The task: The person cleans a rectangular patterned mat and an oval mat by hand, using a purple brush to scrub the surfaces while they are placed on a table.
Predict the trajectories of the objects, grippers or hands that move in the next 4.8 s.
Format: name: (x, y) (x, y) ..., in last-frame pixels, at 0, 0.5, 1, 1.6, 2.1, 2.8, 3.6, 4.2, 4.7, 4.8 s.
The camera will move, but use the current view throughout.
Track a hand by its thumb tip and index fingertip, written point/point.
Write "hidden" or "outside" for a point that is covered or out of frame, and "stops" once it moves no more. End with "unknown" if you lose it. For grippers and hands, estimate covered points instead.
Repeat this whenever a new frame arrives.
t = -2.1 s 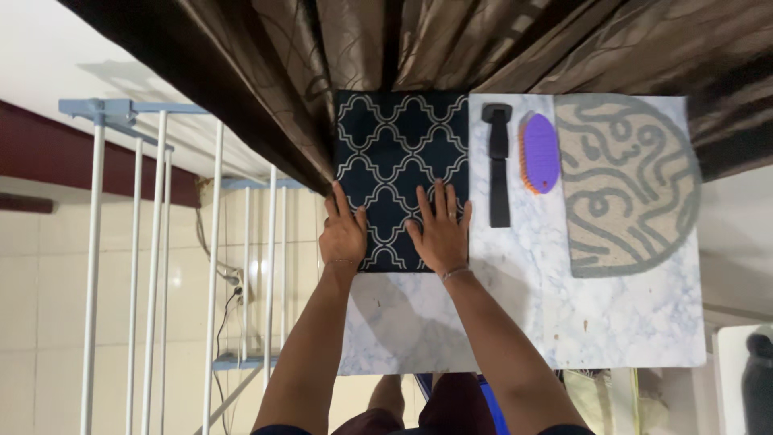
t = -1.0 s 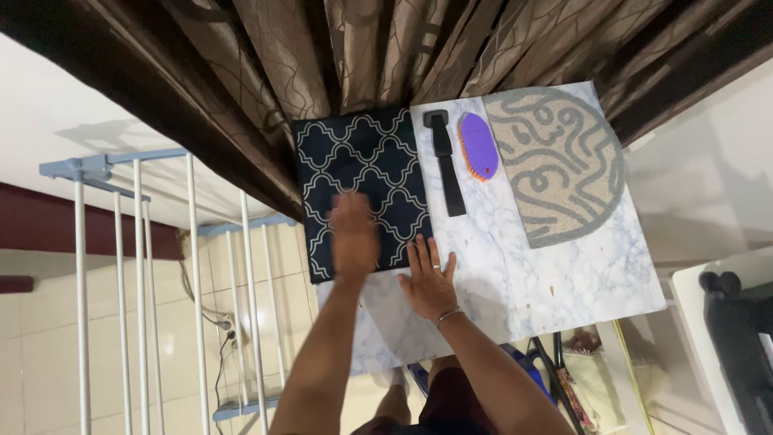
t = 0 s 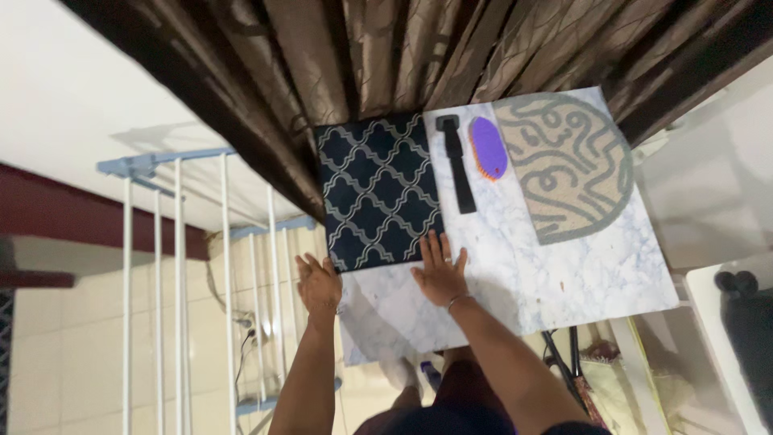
navy rectangular patterned mat: (379, 193) (383, 194) (382, 198) (391, 178) stops
left hand: (327, 257)/(303, 250) (343, 272)/(330, 250) (340, 274)/(330, 257) (358, 277)/(333, 253) (421, 232)/(408, 201) (507, 167)/(489, 143) (462, 185)/(457, 167) (467, 181)/(455, 161) (534, 204)/(525, 174) (530, 205)/(523, 176)
right hand: (413, 268)/(424, 238) (434, 265)/(439, 240) (440, 262)/(440, 245) (448, 290)/(449, 272) (535, 263)/(542, 254) (574, 198)/(596, 171) (487, 180)/(488, 147) (487, 179)/(488, 151) (594, 182)/(628, 166) (594, 183)/(633, 167)

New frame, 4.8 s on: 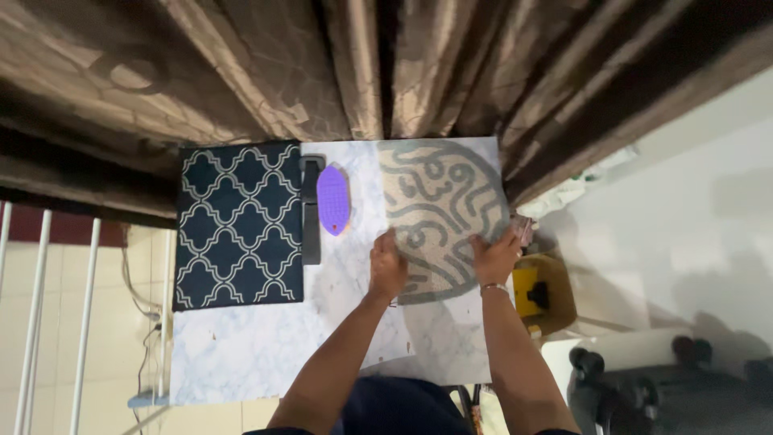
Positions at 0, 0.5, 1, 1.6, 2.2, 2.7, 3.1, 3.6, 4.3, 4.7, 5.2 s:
beige and grey oval mat: (442, 220) (440, 250) (404, 392) outside outside (255, 394) (273, 377) (280, 339) (291, 326) (287, 336) (287, 336)
left hand: (399, 257)/(392, 226) (398, 291)/(403, 266) (367, 372)/(384, 346) (185, 408)/(178, 404) (149, 387)/(145, 380) (112, 326)/(109, 315) (100, 323)/(93, 318) (138, 331)/(127, 321) (247, 311)/(240, 279) (266, 301)/(262, 277) (199, 291)/(182, 266)
right hand: (473, 238)/(514, 226) (492, 258)/(508, 244) (396, 422)/(387, 386) outside/(219, 391) (245, 401)/(219, 399) (372, 350)/(369, 351) (427, 354)/(433, 352) (411, 314)/(425, 306) (312, 302)/(331, 268) (313, 296)/(337, 265) (298, 301)/(311, 271)

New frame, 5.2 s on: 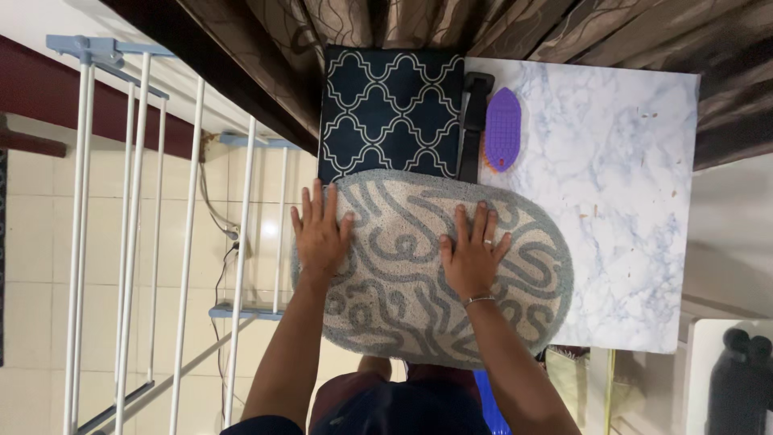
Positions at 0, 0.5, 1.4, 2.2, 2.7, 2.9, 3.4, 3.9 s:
beige and grey oval mat: (430, 268) (424, 271) (458, 283) (694, 293) (638, 204) (647, 199) (668, 193) (684, 186)
left hand: (350, 211)/(331, 183) (390, 328)/(396, 317) (389, 306)/(387, 303) (499, 213)/(493, 198) (552, 227)/(550, 185) (571, 240)/(559, 202) (581, 240)/(568, 202) (536, 220)/(536, 194)
right hand: (445, 235)/(459, 207) (431, 206)/(439, 168) (518, 264)/(526, 248) outside (627, 214)/(654, 185) (624, 202)/(645, 176) (625, 202)/(646, 174) (592, 202)/(617, 172)

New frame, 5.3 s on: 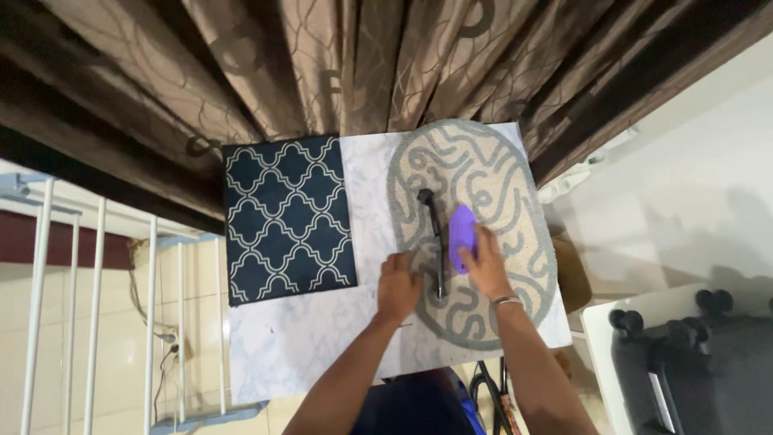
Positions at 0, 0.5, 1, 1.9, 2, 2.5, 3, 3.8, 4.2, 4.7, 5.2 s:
navy rectangular patterned mat: (289, 219) (289, 219) (289, 219) (279, 229) (281, 236) (282, 311) (292, 337) (279, 328) (288, 344) (295, 327) (298, 292)
beige and grey oval mat: (471, 232) (469, 240) (466, 239) (474, 249) stops
purple scrub brush: (461, 238) (457, 258) stops
black long-handled cleaning tool: (436, 242) (418, 261) stops
left hand: (414, 274)/(405, 254) (390, 248)/(383, 245) (389, 254)/(383, 246) (335, 271)/(309, 249) (333, 286)/(308, 264) (274, 394)/(237, 364) (232, 395)/(222, 387) (166, 375)/(157, 358) (231, 347)/(194, 323) (266, 352)/(245, 323) (266, 296)/(247, 268)
right hand: (462, 251)/(475, 225) (506, 247)/(542, 232) (510, 250)/(539, 239) (498, 264)/(527, 244) (474, 262)/(497, 238) (361, 275)/(377, 246) (386, 329)/(392, 320) (417, 292)/(428, 282) (358, 296)/(374, 271) (322, 333)/(330, 302) (321, 301)/(332, 270)

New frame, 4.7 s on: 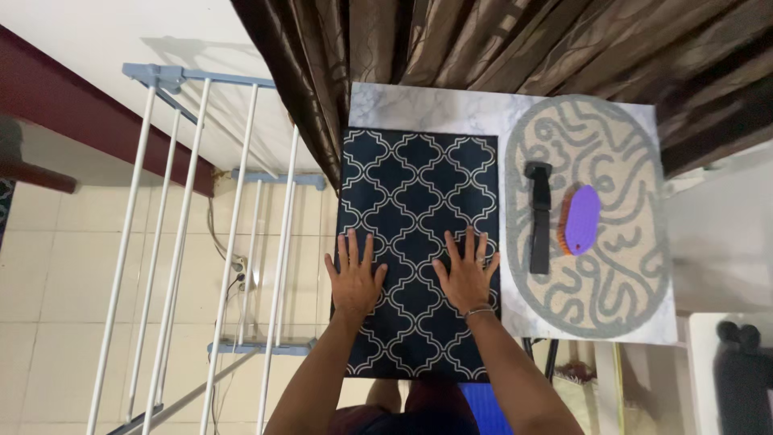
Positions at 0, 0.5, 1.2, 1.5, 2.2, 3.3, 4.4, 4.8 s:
navy rectangular patterned mat: (418, 248) (426, 216) (428, 199) (427, 192) (425, 191) (425, 191) (418, 199) (415, 196)
left hand: (385, 266)/(369, 236) (392, 216)/(377, 186) (395, 188)/(380, 159) (394, 179)/(378, 151) (387, 210)/(373, 182) (383, 207)/(369, 179) (353, 230)/(332, 209) (342, 254)/(328, 233)
right hand: (434, 261)/(447, 234) (438, 231)/(452, 206) (440, 216)/(453, 190) (440, 207)/(453, 182) (389, 188)/(399, 158) (454, 134)/(470, 109) (429, 226)/(443, 200) (433, 279)/(452, 251)

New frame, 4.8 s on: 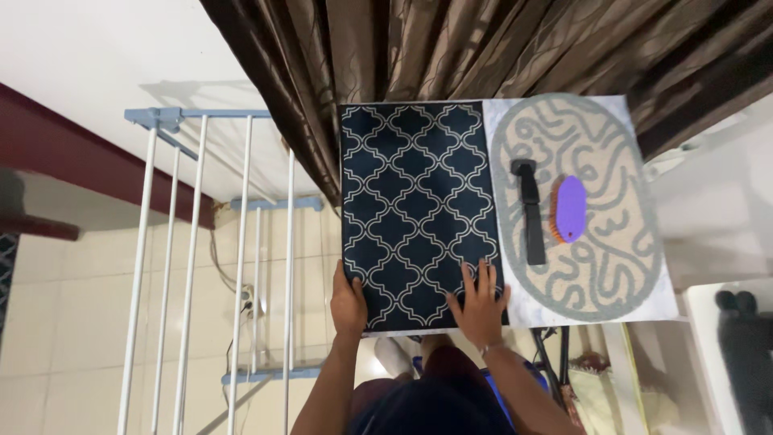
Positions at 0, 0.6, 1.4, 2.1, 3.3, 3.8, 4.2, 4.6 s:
purple scrub brush: (569, 209) (569, 209) (569, 209) (569, 209) (582, 187) (583, 157) (467, 215) (382, 284)
left hand: (355, 279)/(339, 260) (352, 278)/(338, 259) (355, 273)/(343, 253) (356, 275)/(343, 256) (484, 232)/(489, 207) (456, 247)/(452, 226) (376, 294)/(367, 273) (352, 327)/(352, 299)
right hand: (447, 295)/(462, 265) (444, 300)/(457, 269) (448, 303)/(458, 268) (448, 303)/(458, 266) (549, 216)/(573, 182) (551, 195)/(573, 157) (463, 246)/(452, 209) (390, 304)/(373, 271)

